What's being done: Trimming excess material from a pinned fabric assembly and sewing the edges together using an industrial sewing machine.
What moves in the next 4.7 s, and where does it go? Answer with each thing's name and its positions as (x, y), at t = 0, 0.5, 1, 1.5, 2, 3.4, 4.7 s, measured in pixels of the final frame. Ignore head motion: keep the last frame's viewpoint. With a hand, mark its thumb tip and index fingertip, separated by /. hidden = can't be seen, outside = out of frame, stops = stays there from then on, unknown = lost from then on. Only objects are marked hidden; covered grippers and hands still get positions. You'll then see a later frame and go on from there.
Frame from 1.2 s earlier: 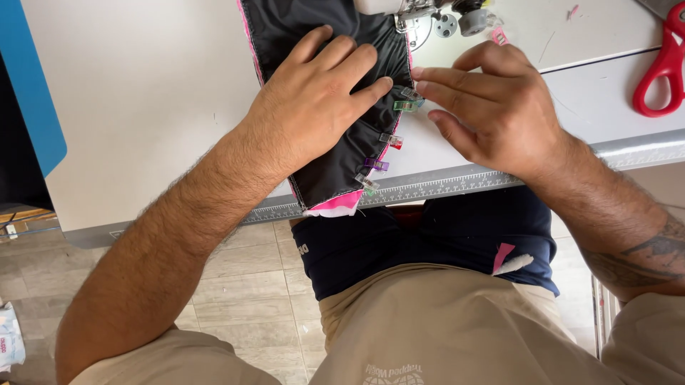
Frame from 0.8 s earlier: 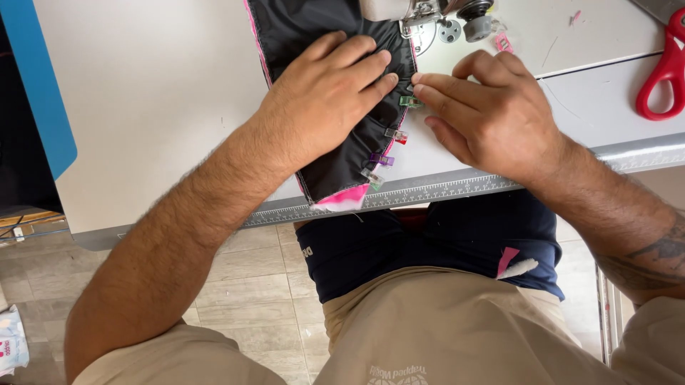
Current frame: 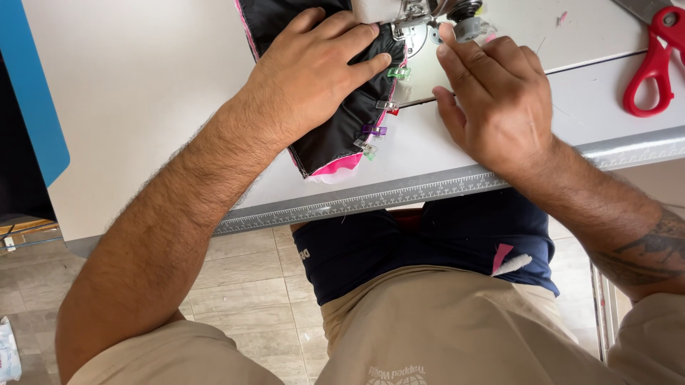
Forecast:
black and pink fabric assembly: (326, 86) (325, 88) (319, 67) (314, 60) (318, 53) (319, 59) (324, 50)
green sewing clip: (398, 73) (393, 71) (393, 64) (437, 73) (441, 68) (451, 45) (451, 45)
red sewing clip: (389, 107) (389, 107) (389, 107) (389, 107) (389, 107) (422, 68) (447, 20)
left hand: (356, 72)/(382, 61) (352, 74)/(377, 62) (359, 132)/(370, 100) (352, 133)/(373, 98) (354, 131)/(375, 93) (440, 172)/(399, 84) (431, 173)/(400, 100)
right hand: (437, 88)/(440, 55) (412, 106)/(404, 67) (413, 102)/(407, 81) (406, 112)/(392, 77) (402, 109)/(393, 72) (432, 91)/(432, 68) (426, 107)/(418, 88)

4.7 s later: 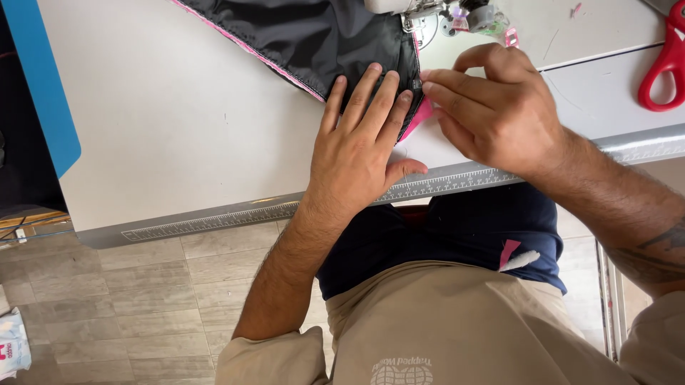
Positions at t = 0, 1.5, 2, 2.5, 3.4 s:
black and pink fabric assembly: (332, 43) (333, 40) (336, 49) (342, 34) (358, 24)
left hand: (438, 168)/(407, 94) (434, 156)/(408, 91) (432, 160)/(405, 89) (414, 141)/(399, 57) (406, 111)/(388, 35)
right hand: (434, 101)/(426, 81) (422, 115)/(423, 93) (422, 115)/(417, 88) (418, 102)/(409, 66) (456, 73)/(460, 23)

